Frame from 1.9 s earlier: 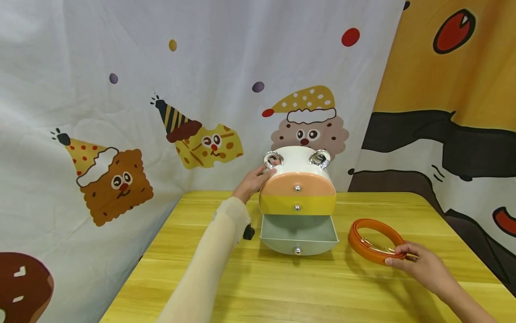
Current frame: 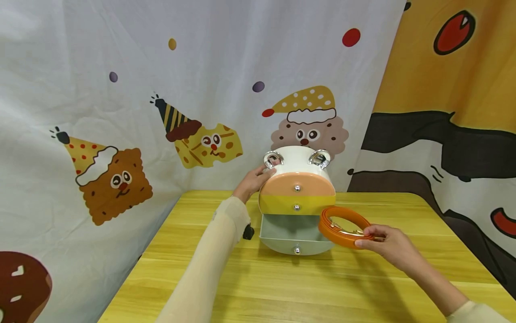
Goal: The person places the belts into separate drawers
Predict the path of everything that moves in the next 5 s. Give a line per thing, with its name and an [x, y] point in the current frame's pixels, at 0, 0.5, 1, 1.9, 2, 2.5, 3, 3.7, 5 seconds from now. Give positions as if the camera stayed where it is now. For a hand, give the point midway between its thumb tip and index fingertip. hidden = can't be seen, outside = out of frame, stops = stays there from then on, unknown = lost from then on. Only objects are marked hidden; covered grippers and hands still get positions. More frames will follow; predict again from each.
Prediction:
coiled orange belt: [346, 226] [330, 230] [318, 230] [303, 230] [302, 230] [298, 229] stops
right hand: [360, 242] [344, 242] [330, 241] [315, 238] [314, 238] [309, 236] [306, 235] [308, 229] [307, 227]

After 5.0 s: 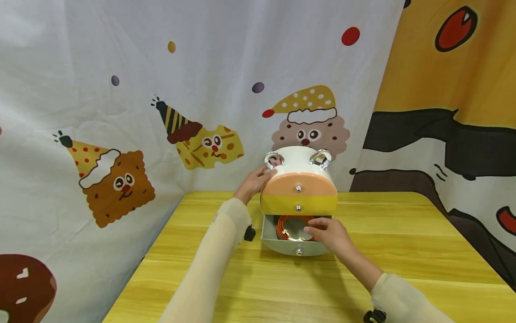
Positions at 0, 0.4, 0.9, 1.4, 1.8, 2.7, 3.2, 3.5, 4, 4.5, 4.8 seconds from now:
pale green drawer with silver knob: [298, 240] [298, 240] [298, 240] [298, 240] [298, 240] [299, 240] [299, 239] [299, 236] [298, 231] [297, 228] [297, 227]
right hand: [308, 228] [307, 234] [307, 241] [304, 253] [304, 257] [300, 255] [300, 252] [301, 248] [299, 242] [300, 237] [299, 235]

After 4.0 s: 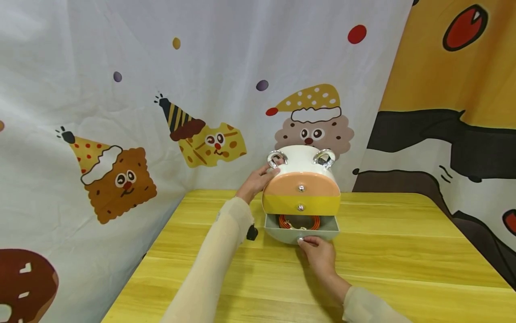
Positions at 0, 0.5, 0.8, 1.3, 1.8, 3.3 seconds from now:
right hand: [302, 242] [302, 237] [301, 235] [301, 232] [301, 228] unknown

